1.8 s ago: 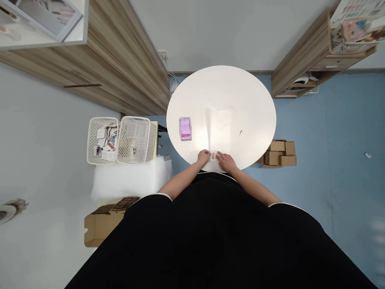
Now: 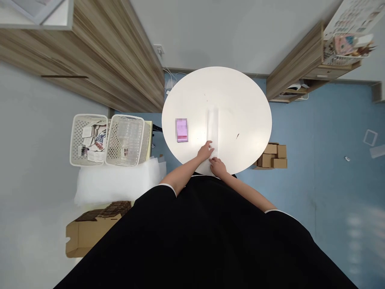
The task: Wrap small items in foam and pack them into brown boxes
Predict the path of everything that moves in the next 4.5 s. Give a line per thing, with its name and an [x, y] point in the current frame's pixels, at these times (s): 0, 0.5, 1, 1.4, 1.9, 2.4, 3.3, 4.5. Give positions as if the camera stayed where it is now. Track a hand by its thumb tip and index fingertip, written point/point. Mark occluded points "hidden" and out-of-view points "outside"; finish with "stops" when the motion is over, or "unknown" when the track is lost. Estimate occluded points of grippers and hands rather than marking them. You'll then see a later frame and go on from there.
white foam sheet: [212, 138] [209, 139] [210, 138] [209, 136] [208, 130] [207, 127] [209, 128] [207, 131]
left hand: [213, 149]/[212, 142] [207, 137]/[211, 132] [208, 136]/[212, 127] [211, 151]/[212, 153] [212, 146]/[217, 141] [208, 138]/[211, 136] [208, 146]/[210, 143] [208, 147]/[206, 147]
right hand: [212, 165]/[208, 160] [214, 165]/[208, 161] [214, 164]/[207, 161] [214, 163]/[208, 161] [214, 156]/[210, 154] [212, 143]/[209, 144] [216, 151]/[211, 146] [214, 145]/[215, 141]

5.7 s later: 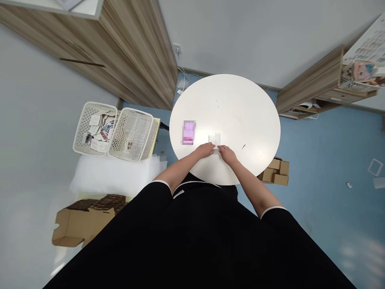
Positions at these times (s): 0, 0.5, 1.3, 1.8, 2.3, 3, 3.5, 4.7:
brown cardboard mailer box: [81, 227] [81, 227] [81, 227] [81, 227] [81, 227] [94, 235] [100, 228] [196, 171]
left hand: [214, 151]/[214, 149] [211, 149]/[212, 147] [210, 146]/[211, 143] [210, 141]/[212, 138] [177, 184]/[174, 179] [104, 261]/[104, 258] [99, 255]/[106, 250] [175, 181]/[177, 182]
right hand: [221, 151]/[217, 147] [219, 150]/[215, 145] [217, 145]/[217, 141] [217, 142]/[214, 138] [178, 175]/[174, 172] [113, 217]/[116, 213] [114, 209]/[118, 206] [222, 178]/[222, 173]

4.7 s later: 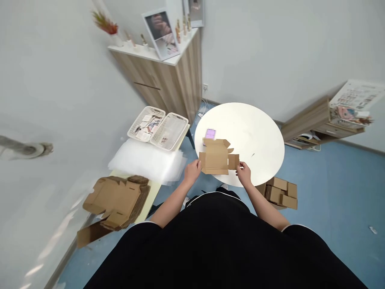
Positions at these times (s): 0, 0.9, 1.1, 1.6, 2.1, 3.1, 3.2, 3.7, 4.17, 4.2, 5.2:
white foam sheet: [228, 144] [228, 144] [228, 144] [228, 144] [228, 144] [228, 144] [228, 144] [228, 143] [231, 147] [234, 149] [244, 158]
brown cardboard mailer box: [217, 157] [244, 153] stops
left hand: [199, 162]/[200, 165] [230, 162]/[230, 154] [231, 169]/[229, 158] [233, 162]/[231, 151] [232, 160]/[233, 158] [237, 167]/[235, 157] [237, 168]/[236, 156] [228, 151]/[228, 145] [230, 154]/[229, 148] [232, 155]/[231, 149] [241, 163]/[243, 162]
right hand: [237, 165]/[237, 164] [260, 158]/[262, 157] [256, 148]/[259, 148] [253, 153]/[252, 153] [253, 155]/[253, 157] [251, 164]/[250, 162] stops

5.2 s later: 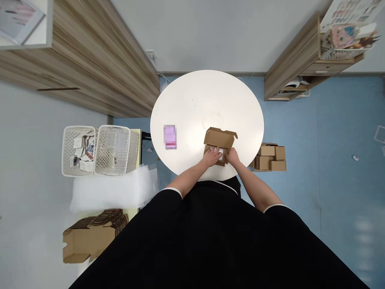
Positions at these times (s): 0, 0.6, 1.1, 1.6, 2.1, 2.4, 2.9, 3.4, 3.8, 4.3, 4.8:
white foam sheet: [218, 152] [215, 152] [216, 151] [216, 152] [211, 156] [211, 156] [211, 156] [211, 156] [211, 156] [211, 156] hidden
brown cardboard mailer box: [219, 144] [219, 145] [219, 144] [219, 144] [218, 145] [217, 150] [215, 152] [215, 152] [213, 153] stops
left hand: [216, 158]/[219, 155] [219, 158]/[222, 156] [219, 159]/[223, 158] [217, 161]/[222, 158] [205, 155]/[207, 152] [208, 165]/[208, 153] [206, 160]/[207, 150] [205, 160]/[205, 149] [200, 156]/[202, 150] [200, 157]/[199, 148] [199, 156]/[202, 151]

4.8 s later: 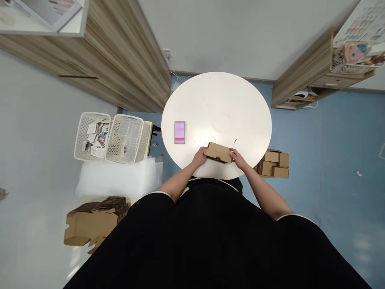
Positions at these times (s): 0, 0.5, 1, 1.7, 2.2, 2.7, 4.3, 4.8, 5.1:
brown cardboard mailer box: [218, 153] [219, 152] [219, 153] [219, 153] [220, 153] [221, 151] [302, 164] [284, 157] [284, 158]
left hand: [206, 153]/[209, 149] [206, 152]/[209, 149] [208, 156]/[207, 150] [210, 159]/[208, 152] [212, 163]/[214, 145] [212, 156]/[215, 142] [299, 158]/[299, 152] [282, 152]/[281, 149] [283, 151]/[282, 148]
right hand: [230, 152]/[228, 149] [225, 158]/[229, 148] [227, 161]/[230, 155] [228, 163]/[229, 157] [226, 164]/[228, 145] [226, 159]/[223, 144] unknown

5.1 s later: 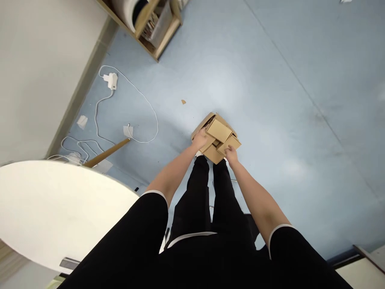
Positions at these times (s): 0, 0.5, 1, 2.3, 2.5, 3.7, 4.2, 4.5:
small clear case with dark contents: hidden hidden hidden outside [85, 286] [109, 285] [128, 261] [132, 254]
left hand: [207, 136]/[206, 128] [187, 224]/[183, 211] outside outside outside outside/[107, 283] [126, 269]/[130, 259] [130, 262]/[131, 250]

